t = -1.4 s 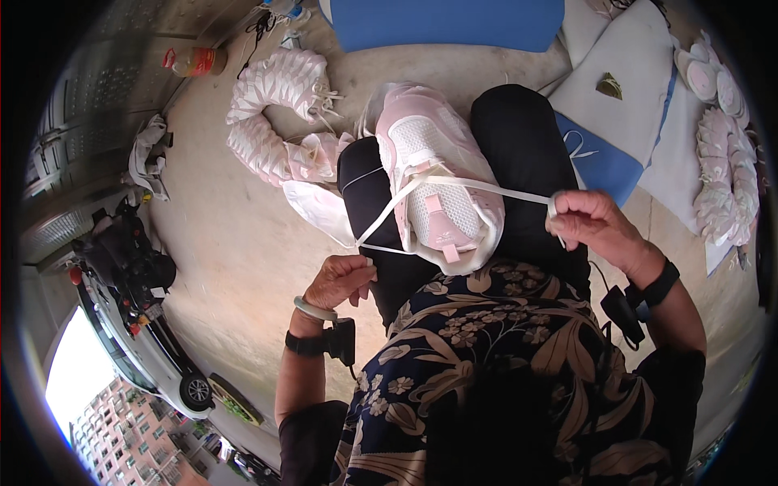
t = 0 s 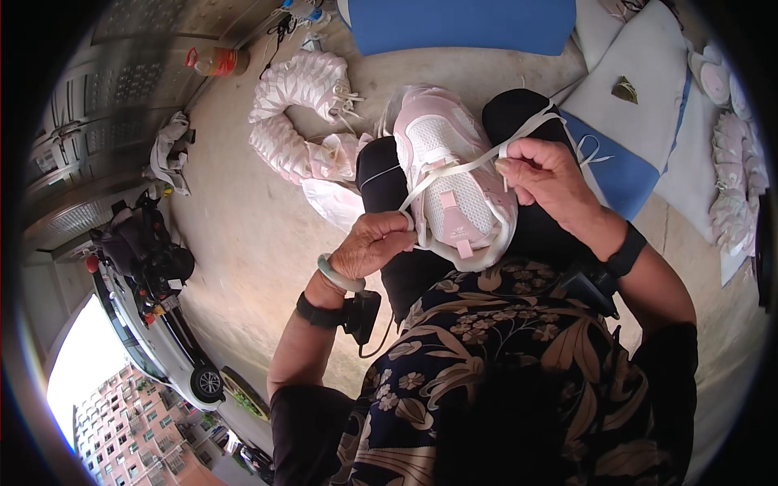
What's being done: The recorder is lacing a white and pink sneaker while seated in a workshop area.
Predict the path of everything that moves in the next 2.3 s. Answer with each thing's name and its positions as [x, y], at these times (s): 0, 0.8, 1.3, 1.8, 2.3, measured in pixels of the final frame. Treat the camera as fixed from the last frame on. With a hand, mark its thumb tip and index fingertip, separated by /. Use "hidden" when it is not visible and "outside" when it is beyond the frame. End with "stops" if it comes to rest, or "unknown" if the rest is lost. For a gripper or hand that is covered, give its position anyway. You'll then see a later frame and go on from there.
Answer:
left hand: [411, 238]/[413, 246] [405, 185]/[415, 179] [401, 179]/[416, 176] [405, 187]/[416, 178] [405, 194]/[414, 183]
right hand: [502, 165]/[503, 170] [481, 152]/[482, 156] [480, 149]/[481, 153] [485, 157]/[490, 162] [488, 154]/[495, 150]

